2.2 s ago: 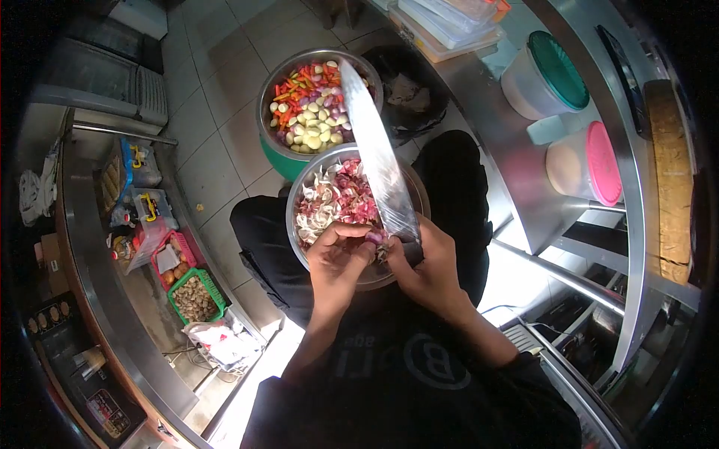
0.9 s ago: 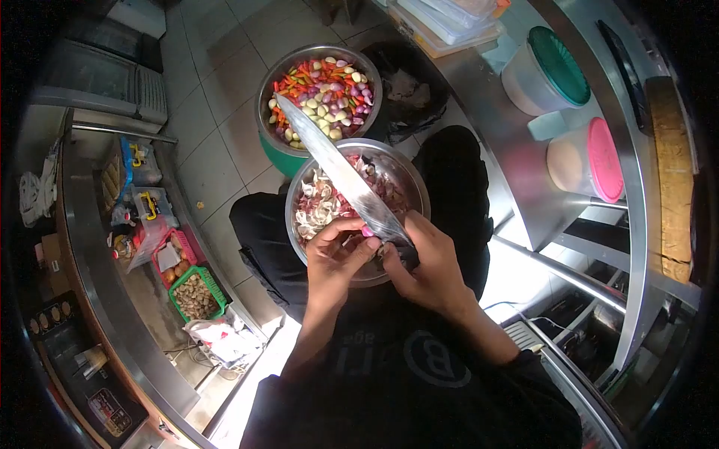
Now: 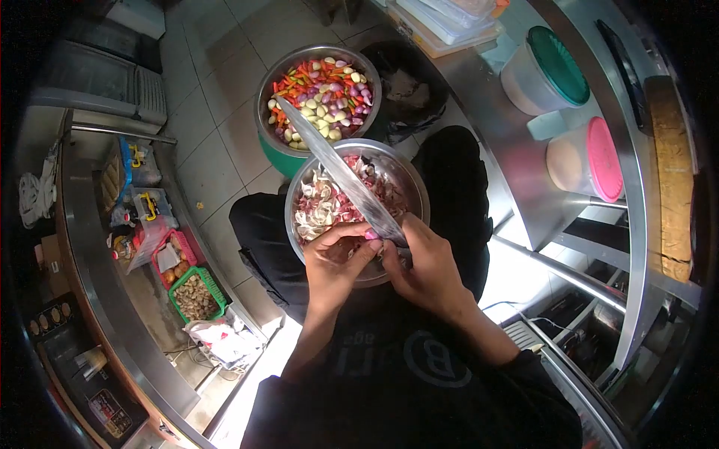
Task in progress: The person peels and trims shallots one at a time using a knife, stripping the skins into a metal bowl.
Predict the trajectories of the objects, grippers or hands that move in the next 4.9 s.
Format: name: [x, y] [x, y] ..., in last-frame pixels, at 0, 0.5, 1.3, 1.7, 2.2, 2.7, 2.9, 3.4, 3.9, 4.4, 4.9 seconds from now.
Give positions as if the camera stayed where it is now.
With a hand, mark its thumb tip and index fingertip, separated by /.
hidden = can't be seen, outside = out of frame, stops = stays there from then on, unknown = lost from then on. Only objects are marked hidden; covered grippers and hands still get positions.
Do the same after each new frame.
large steel kitchen knife: [346, 180] [344, 182] [340, 188] [349, 180] [358, 169] [364, 166] [368, 165] [374, 163] [368, 167] [353, 180] [348, 176]
small purple shallot: [371, 235] [371, 234] [373, 236] [371, 233] [372, 239] [371, 237] [370, 237] [365, 238] [368, 238] [351, 221] [352, 232]
left hand: [376, 246]/[370, 225] [374, 246]/[369, 225] [375, 249]/[372, 228] [376, 245]/[371, 222] [363, 242]/[368, 222] [357, 234]/[371, 222] [353, 234]/[369, 224] [347, 233]/[367, 227] [351, 231]/[367, 221] [335, 226]/[348, 207] [361, 236]/[350, 214]
right hand: [387, 249]/[392, 224] [389, 250]/[390, 215] [390, 248]/[393, 225] [390, 245]/[394, 215] [389, 245]/[389, 217] [389, 245]/[384, 222] [387, 248]/[384, 230] [387, 250]/[383, 234] [387, 251]/[382, 244] [384, 248]/[388, 236] [384, 244]/[388, 218]

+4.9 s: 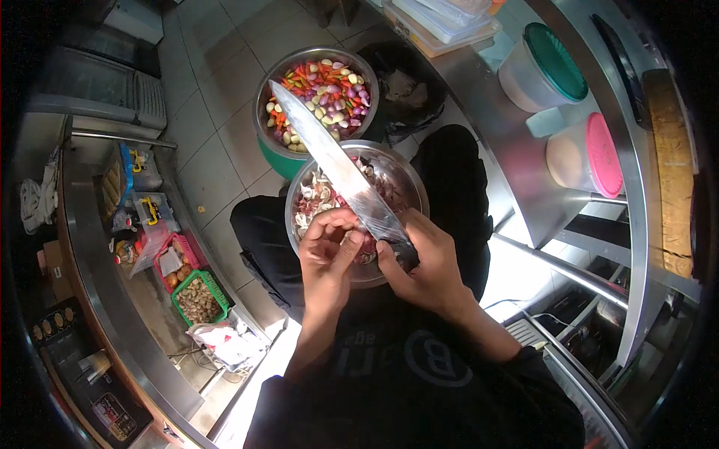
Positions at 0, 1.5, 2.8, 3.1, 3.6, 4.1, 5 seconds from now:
large steel kitchen knife: [346, 177] [354, 171] [404, 152] [398, 157] [391, 165] [378, 176] [349, 192]
left hand: [360, 237]/[349, 215] [345, 230]/[350, 213] [362, 238]/[361, 219] [349, 241]/[347, 222] [361, 246]/[360, 226] [376, 249]/[373, 235] [370, 250]/[367, 235]
right hand: [383, 245]/[386, 218] [384, 244]/[392, 215] [419, 220]/[427, 216] [413, 226]/[420, 217] [407, 230]/[413, 219] [393, 236]/[397, 219] [382, 247]/[379, 230]

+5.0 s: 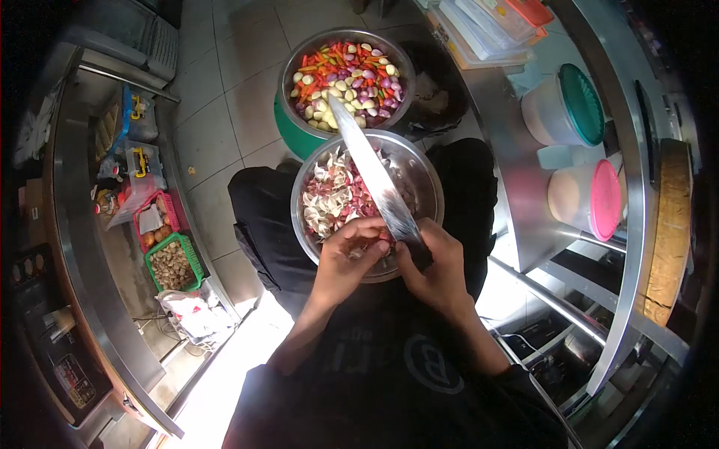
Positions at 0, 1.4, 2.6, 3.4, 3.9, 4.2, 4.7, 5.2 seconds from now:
large steel kitchen knife: [379, 182] [401, 174] [388, 175] [371, 187] [371, 186] [377, 184] [398, 175] [417, 168]
right hand: [402, 246]/[403, 228] [407, 243]/[411, 228] [400, 248]/[407, 235] [397, 253]/[407, 241] [399, 254]/[408, 243] [401, 252]/[412, 241] [404, 246]/[407, 232] [410, 244]/[410, 229]

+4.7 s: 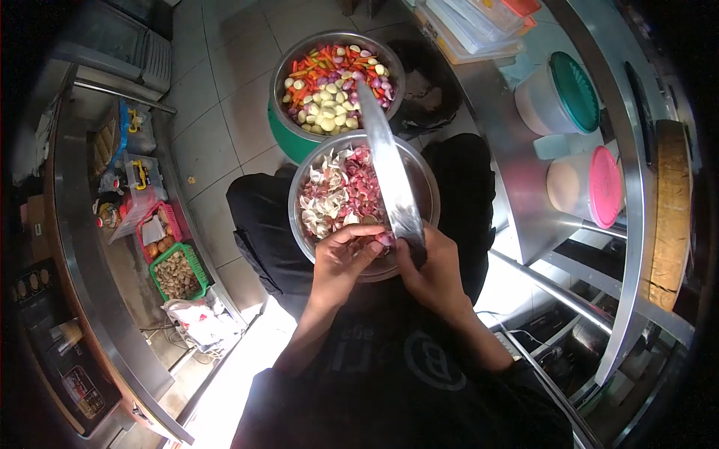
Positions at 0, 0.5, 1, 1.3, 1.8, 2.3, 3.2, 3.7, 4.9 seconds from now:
large steel kitchen knife: [390, 173] [409, 165] [349, 200] [361, 191] [375, 180] [392, 170] [420, 161] [405, 165] [397, 167]
left hand: [380, 247]/[380, 231] [383, 254]/[379, 234] [383, 257]/[373, 241] [384, 258]/[376, 243] [385, 256]/[384, 234] [383, 249]/[387, 226] [380, 245]/[377, 226] [375, 239]/[375, 224] [363, 231]/[374, 223]
right hand: [400, 243]/[402, 229] [405, 241]/[405, 226] [399, 260]/[402, 240] [398, 255]/[404, 237] [402, 247]/[412, 236] [402, 243]/[407, 229] [415, 231]/[421, 220] [403, 237]/[413, 224] [396, 242]/[401, 230]

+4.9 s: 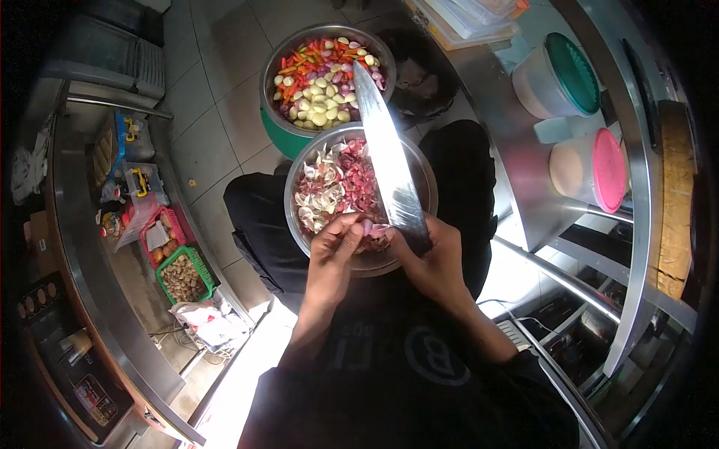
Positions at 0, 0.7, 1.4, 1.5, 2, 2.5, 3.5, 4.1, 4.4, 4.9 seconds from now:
large steel kitchen knife: [389, 158] [378, 160] [368, 176] [379, 169] [406, 169] [394, 164] [383, 170] [379, 166] stops
small purple shallot: [366, 228] [370, 233] [357, 241] [356, 244] hidden hidden hidden hidden hidden hidden
left hand: [357, 226]/[369, 217] [364, 233]/[374, 229] [349, 220]/[365, 222] [350, 220]/[363, 223] [345, 113]/[335, 107] [354, 223]/[356, 212] [376, 225]/[378, 221] [378, 231]/[385, 227] [367, 222]/[375, 216] [374, 231]/[372, 217]
right hand: [391, 236]/[397, 223] [388, 239]/[389, 226] [388, 240]/[393, 228] [396, 232]/[403, 222] [405, 228]/[414, 214] [404, 227]/[415, 221] [390, 236]/[399, 220] stops

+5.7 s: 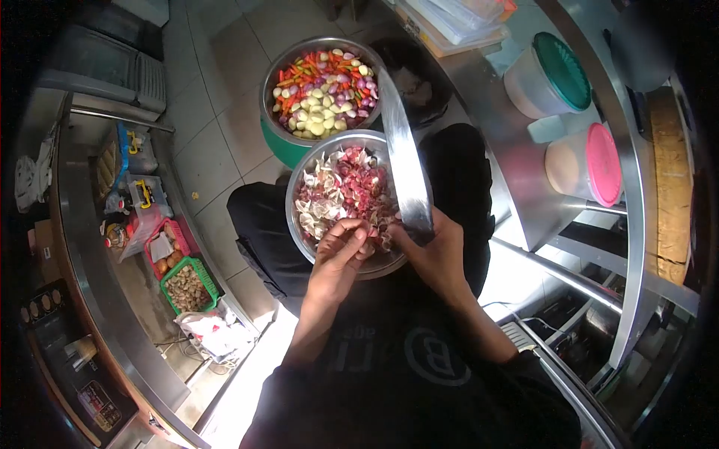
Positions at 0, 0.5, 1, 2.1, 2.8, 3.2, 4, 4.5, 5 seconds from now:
large steel kitchen knife: [404, 157] [351, 199] [352, 208] [349, 207] [342, 201] [344, 207] [364, 178] [376, 167] [341, 182]
small purple shallot: [367, 232] [370, 245] [374, 256] [368, 252] [363, 240] [368, 241] [369, 238] [360, 227] [356, 229]
left hand: [360, 236]/[361, 224] [371, 251]/[367, 243] [374, 260]/[369, 255] [369, 252]/[375, 254] [365, 243]/[365, 244] [369, 245]/[369, 246] [362, 243]/[366, 231] [352, 236]/[352, 221] [352, 234]/[353, 225]
right hand: [397, 230]/[403, 215] [384, 261]/[387, 242] [386, 271]/[394, 248] [359, 274]/[380, 252] [371, 250]/[374, 236] [375, 252]/[377, 236] [381, 245]/[384, 227] [380, 235]/[384, 222] [372, 241]/[371, 223]

